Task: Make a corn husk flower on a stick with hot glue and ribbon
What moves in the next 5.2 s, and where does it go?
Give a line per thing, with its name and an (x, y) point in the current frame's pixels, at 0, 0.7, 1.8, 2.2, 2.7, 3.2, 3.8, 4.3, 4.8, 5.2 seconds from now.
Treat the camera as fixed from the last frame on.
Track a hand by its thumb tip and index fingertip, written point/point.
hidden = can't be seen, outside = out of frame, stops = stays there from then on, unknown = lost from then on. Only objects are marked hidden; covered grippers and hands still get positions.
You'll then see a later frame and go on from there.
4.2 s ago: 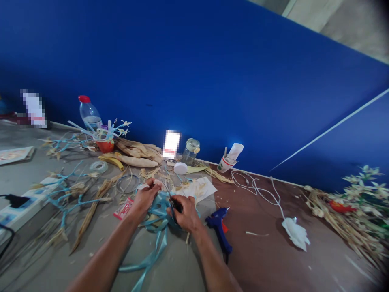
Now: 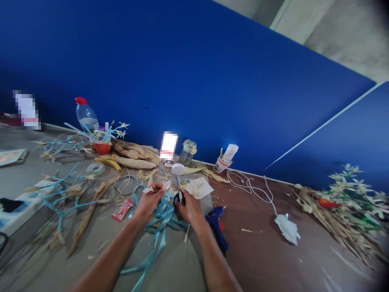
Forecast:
black-handled scissors: (179, 192) (176, 204) stops
corn husk flower on a stick: (165, 187) (171, 192) (174, 190) stops
left hand: (167, 188)/(163, 189) (174, 193)/(169, 196) (174, 194)/(172, 194) (172, 191)/(170, 191) (173, 194)/(171, 192) (174, 196)/(173, 192) (174, 197)/(173, 193) (175, 196)/(174, 195) (174, 196)/(174, 190) (175, 197)/(175, 194)
right hand: (178, 202)/(180, 190) (174, 187)/(172, 190) (179, 186)/(176, 187) stops

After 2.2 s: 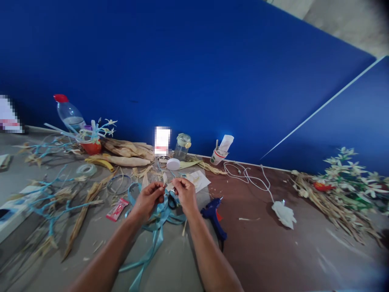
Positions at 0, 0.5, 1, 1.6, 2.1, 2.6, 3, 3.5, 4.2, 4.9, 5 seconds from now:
right hand: (174, 180)/(171, 183) (175, 181)/(172, 184) (175, 180)/(172, 184) (175, 181)/(172, 184) (175, 180)/(171, 184) (176, 181)/(172, 184) (175, 181)/(172, 184) (177, 179)/(174, 181) (182, 187)/(180, 187) (169, 183)/(168, 188) (169, 183)/(169, 189)

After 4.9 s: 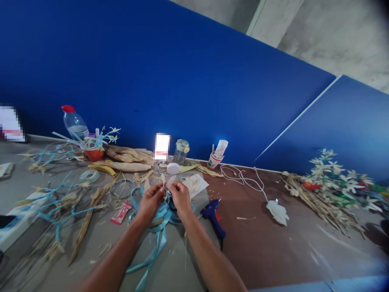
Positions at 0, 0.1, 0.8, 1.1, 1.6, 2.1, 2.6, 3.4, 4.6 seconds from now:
corn husk flower on a stick: (167, 184) (167, 184) (165, 185) (167, 187) (170, 189) (168, 186) (169, 187) (171, 187) (172, 191)
left hand: (165, 188)/(165, 185) (164, 187)/(164, 184) (168, 189)/(165, 193) (169, 191)/(166, 196) (171, 192)/(165, 197) (172, 193)/(166, 197) (172, 193)/(168, 198) (170, 191)/(166, 193) (171, 197)/(168, 195)
right hand: (171, 185)/(170, 190) (171, 186)/(171, 191) (168, 190)/(169, 194) (169, 193)/(170, 198) (176, 193)/(180, 195) (183, 185)/(184, 190) (171, 189)/(171, 193) (174, 185)/(174, 192) (173, 187)/(173, 193)

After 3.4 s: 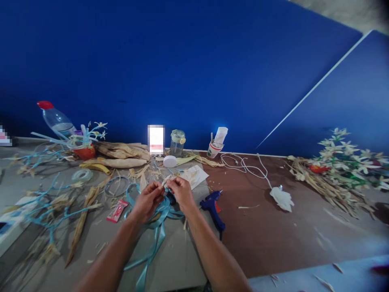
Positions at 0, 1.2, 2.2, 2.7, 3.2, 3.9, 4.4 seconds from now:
blue hot glue gun: (212, 207) (212, 207) (212, 207) (212, 204) (219, 204) (176, 193) (177, 194)
corn husk flower on a stick: (165, 182) (166, 186) (165, 183) (158, 180) stops
left hand: (164, 187)/(161, 189) (166, 192)/(163, 191) (162, 190)/(159, 188) (159, 187)/(155, 186) stops
right hand: (168, 180)/(169, 187) (168, 182)/(168, 188) (183, 176)/(180, 175) (212, 211)/(217, 201) (218, 207)/(213, 205) (177, 203)/(172, 202) (178, 202)/(174, 203)

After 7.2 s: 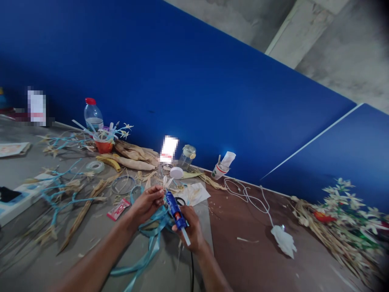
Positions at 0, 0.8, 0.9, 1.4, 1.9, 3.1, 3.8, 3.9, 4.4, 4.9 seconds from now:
blue hot glue gun: (176, 212) (178, 211) (180, 211) (180, 209) (178, 212) (179, 211) (196, 211) (201, 214) (204, 221) (207, 223)
right hand: (172, 225)/(175, 217) (177, 225)/(178, 220) (178, 224)/(179, 218) (178, 223)/(179, 218) (177, 225)/(179, 221) (179, 224)/(180, 219) (196, 220)/(197, 212) (203, 224)/(203, 215) (207, 219)/(207, 213) (172, 193)/(170, 193)

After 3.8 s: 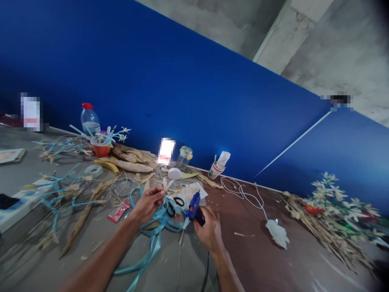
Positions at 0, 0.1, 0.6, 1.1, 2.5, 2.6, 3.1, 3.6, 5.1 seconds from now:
blue hot glue gun: (195, 209) (200, 213) (203, 218) (205, 221) stops
corn husk flower on a stick: (167, 186) (167, 186) (167, 186) (168, 188) (171, 190) (172, 189) (173, 192) (172, 196) (173, 196)
left hand: (166, 192)/(163, 192) (167, 193)/(163, 192) (167, 194)/(163, 193) (168, 195)/(164, 195) (171, 197)/(168, 196) (170, 196)/(168, 195) (171, 196)/(168, 197) (170, 199)/(170, 198) (170, 201)/(170, 199)
right hand: (195, 218)/(196, 210) (202, 221)/(201, 213) (206, 217)/(205, 211) (171, 193)/(169, 193) (172, 195)/(172, 195) (172, 194)/(173, 195) (180, 190)/(175, 192) (178, 192)/(178, 197) (178, 192)/(180, 197)

